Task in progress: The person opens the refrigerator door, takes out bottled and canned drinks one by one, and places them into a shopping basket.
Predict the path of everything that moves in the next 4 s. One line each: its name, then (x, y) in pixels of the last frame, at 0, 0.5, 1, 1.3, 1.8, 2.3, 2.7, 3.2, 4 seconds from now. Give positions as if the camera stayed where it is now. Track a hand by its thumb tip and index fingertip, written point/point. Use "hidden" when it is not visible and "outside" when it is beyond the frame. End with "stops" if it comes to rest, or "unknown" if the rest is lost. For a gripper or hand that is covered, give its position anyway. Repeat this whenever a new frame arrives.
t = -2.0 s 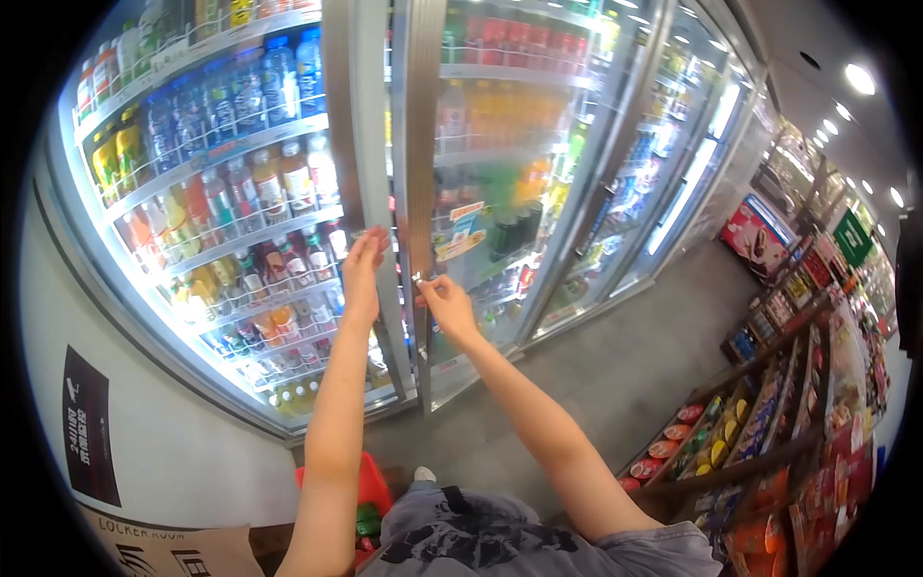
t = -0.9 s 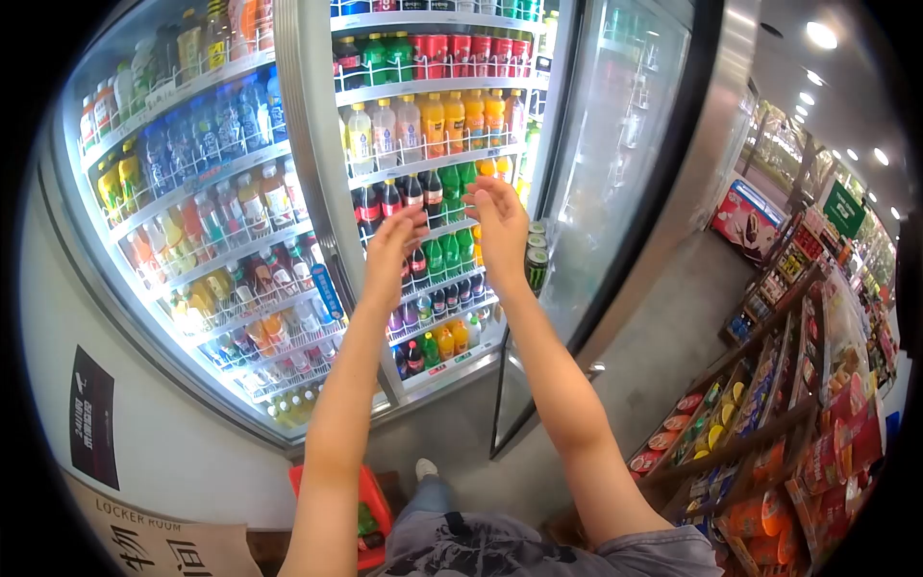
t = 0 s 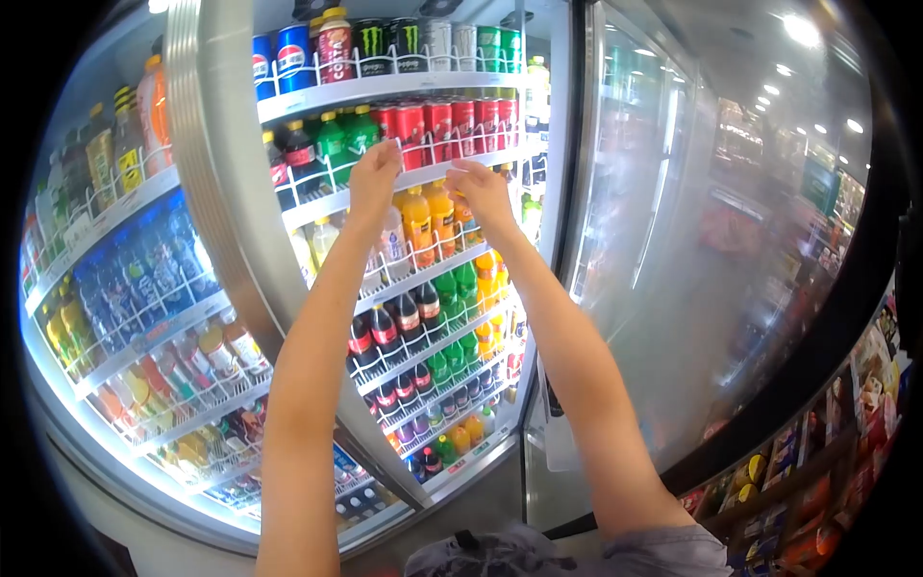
red Coca-Cola can: (410, 136) (410, 136) (411, 135) (411, 132) (421, 116) (437, 175) (442, 224) (390, 278) (339, 526)
left hand: (398, 154)/(396, 145) (404, 116)/(390, 105) (421, 126)/(385, 121) (420, 129)/(388, 120) (429, 129)/(408, 101) (426, 155)/(434, 153) (426, 221)/(429, 204) (399, 311)/(378, 269) (361, 530)/(314, 491)
right hand: (453, 175)/(453, 164) (454, 163)/(449, 155) (437, 149)/(433, 141) (428, 134)/(437, 121) (424, 139)/(437, 115) (443, 201)/(458, 165) (451, 248)/(467, 210) (416, 298)/(420, 253) (366, 523)/(343, 467)

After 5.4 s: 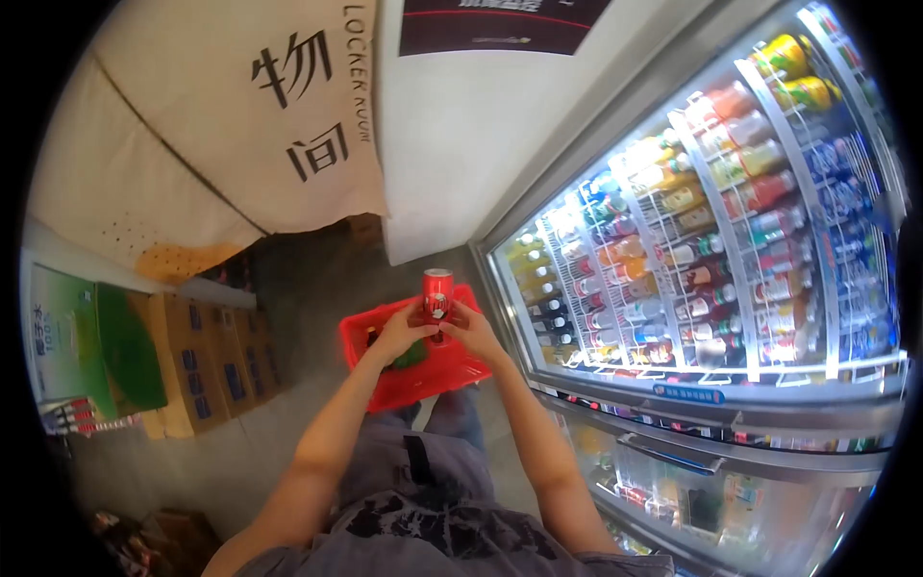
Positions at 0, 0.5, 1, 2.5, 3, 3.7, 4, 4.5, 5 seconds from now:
glass refrigerator door: (707, 505) (707, 505) (707, 505) (707, 505) (707, 505) (765, 528) (768, 523) (765, 514) (734, 546)
red Coca-Cola can: (437, 304) (428, 334) (432, 340) (422, 330) (422, 330) hidden hidden hidden hidden
left hand: (435, 329)/(428, 298) (429, 341)/(421, 325) (433, 344)/(422, 333) (505, 323)/(510, 321) (668, 410)/(672, 406) (721, 458)/(721, 456) (716, 451)/(717, 450) (738, 451)/(739, 446) (733, 512)/(726, 518)
right hand: (443, 324)/(448, 298) (432, 339)/(433, 323) (434, 339)/(436, 329) (566, 345)/(557, 335) (715, 455)/(715, 442) (731, 453)/(716, 442) (734, 456)/(717, 443) (735, 461)/(714, 451) (695, 562)/(684, 557)

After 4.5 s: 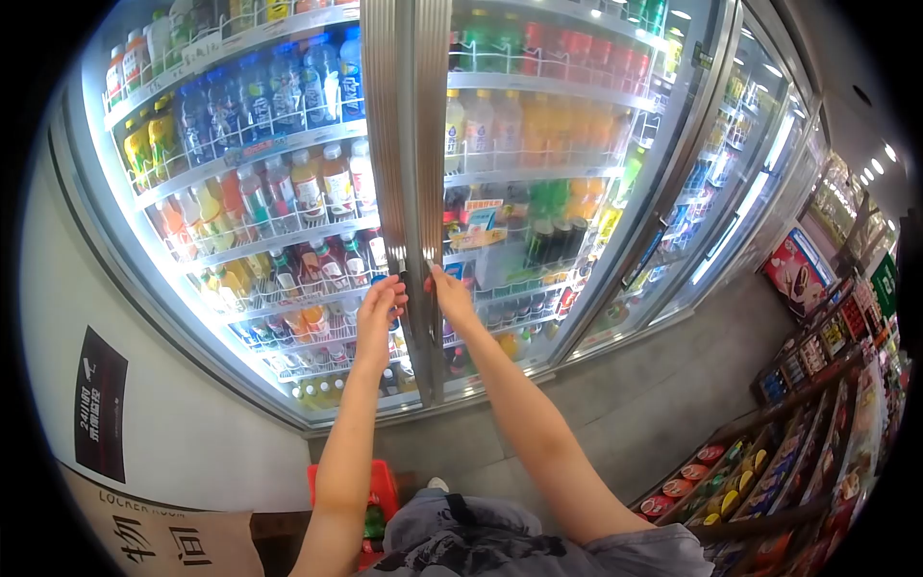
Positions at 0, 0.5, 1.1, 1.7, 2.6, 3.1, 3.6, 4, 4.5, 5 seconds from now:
glass refrigerator door: (537, 195) (563, 234) (654, 263) (772, 249) stops
red Coca-Cola can: (573, 52) (573, 52) (573, 52) (573, 52) (573, 52) (575, 54) (577, 53) (581, 46) (595, 36) (592, 57)
left hand: (389, 290)/(396, 279) (458, 292)/(473, 294) (614, 408)/(621, 406) (555, 144)/(565, 144) (563, 45)/(561, 39) (572, 44)/(563, 45) (576, 45)/(562, 38) (578, 44)/(569, 28) (593, 39)/(588, 17) (593, 65)/(578, 34)
right hand: (436, 266)/(429, 288) (526, 333)/(524, 342) (572, 374)/(563, 353) (651, 162)/(640, 151) (608, 66)/(603, 62) (584, 48)/(589, 46) (582, 53)/(585, 47) (582, 52)/(592, 41) (594, 46)/(610, 33) (596, 55)/(608, 43)

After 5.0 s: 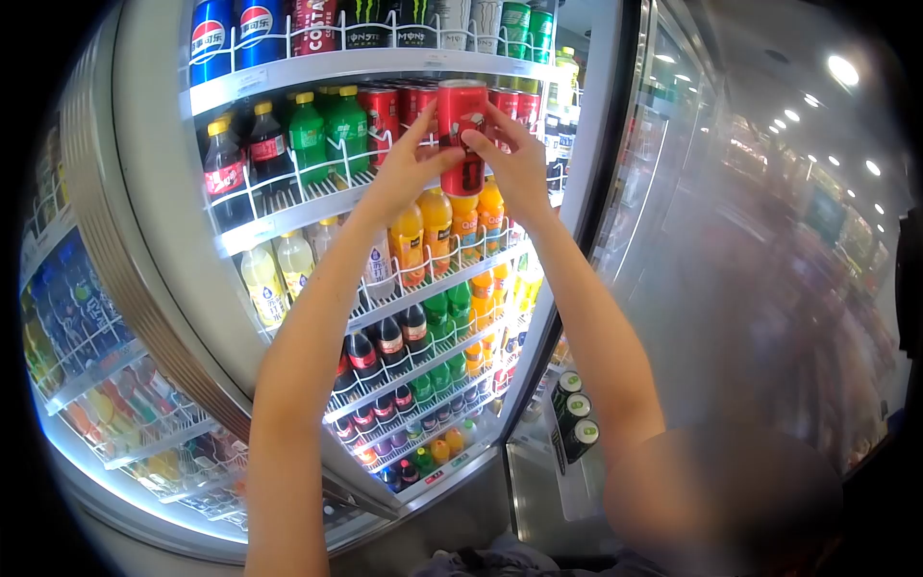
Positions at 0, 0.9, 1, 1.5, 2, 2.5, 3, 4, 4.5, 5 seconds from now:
red Coca-Cola can: (461, 137) (470, 318) (451, 346) (341, 535) outside hidden outside outside outside outside
left hand: (464, 155)/(436, 103) (478, 354)/(438, 270) (459, 386)/(413, 297) (367, 570)/(288, 504) outside unknown
right hand: (467, 136)/(484, 106) (487, 343)/(495, 279) (470, 370)/(475, 300) (363, 560)/(337, 494) outside unknown

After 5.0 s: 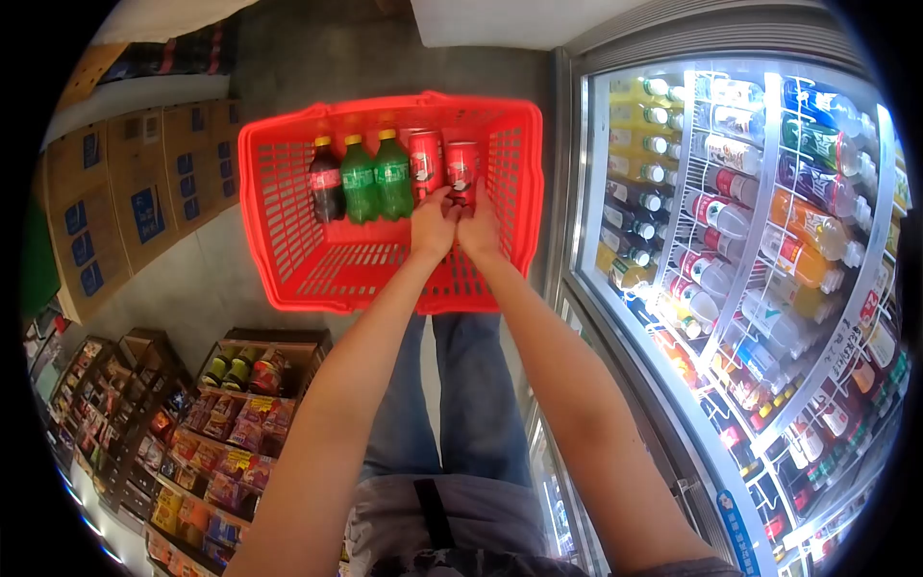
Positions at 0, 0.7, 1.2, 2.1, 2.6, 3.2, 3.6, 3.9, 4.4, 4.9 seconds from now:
glass refrigerator door: (591, 426) (591, 426) (591, 426) (591, 426) (690, 573) outside outside outside outside outside
red Coca-Cola can: (461, 172) (467, 200) (467, 200) hidden hidden hidden hidden hidden hidden hidden
left hand: (457, 206)/(447, 189) (406, 294)/(421, 281) (339, 388)/(376, 356) unknown
right hand: (465, 206)/(481, 180) (502, 318)/(498, 284) (732, 461)/(739, 411) outside outside outside outside unknown

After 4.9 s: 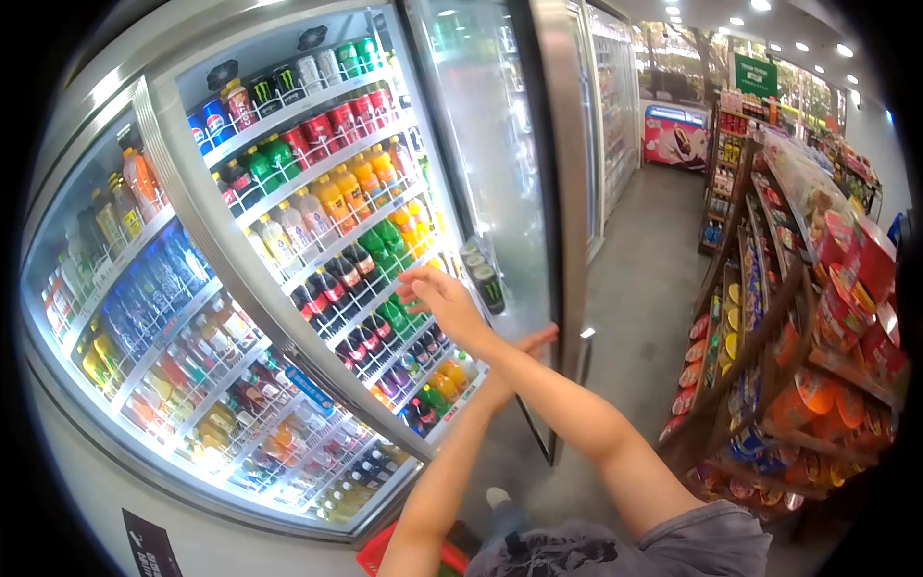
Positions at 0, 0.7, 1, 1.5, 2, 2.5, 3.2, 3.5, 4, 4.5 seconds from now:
glass refrigerator door: (505, 216) (570, 156) stops
red Coca-Cola can: (343, 124) (343, 124) (343, 124) (343, 124) (343, 125) (346, 122) (353, 110) (357, 142) (344, 197) (351, 240)
left hand: (542, 356)/(547, 329) (340, 221)/(347, 213) (312, 179)/(318, 172) (325, 124)/(326, 114) (332, 119)/(330, 118) (336, 121)/(333, 116) (353, 128)/(343, 112) (358, 156)/(348, 145) (348, 209)/(342, 200) (354, 253)/(347, 245)
right hand: (417, 284)/(402, 279) (372, 185)/(369, 187) (358, 157)/(358, 157) (350, 122)/(351, 116) (339, 124)/(351, 118) (341, 124)/(353, 112) (346, 120)/(358, 100) (352, 145)/(360, 131) (340, 196)/(347, 180) (352, 241)/(354, 220)

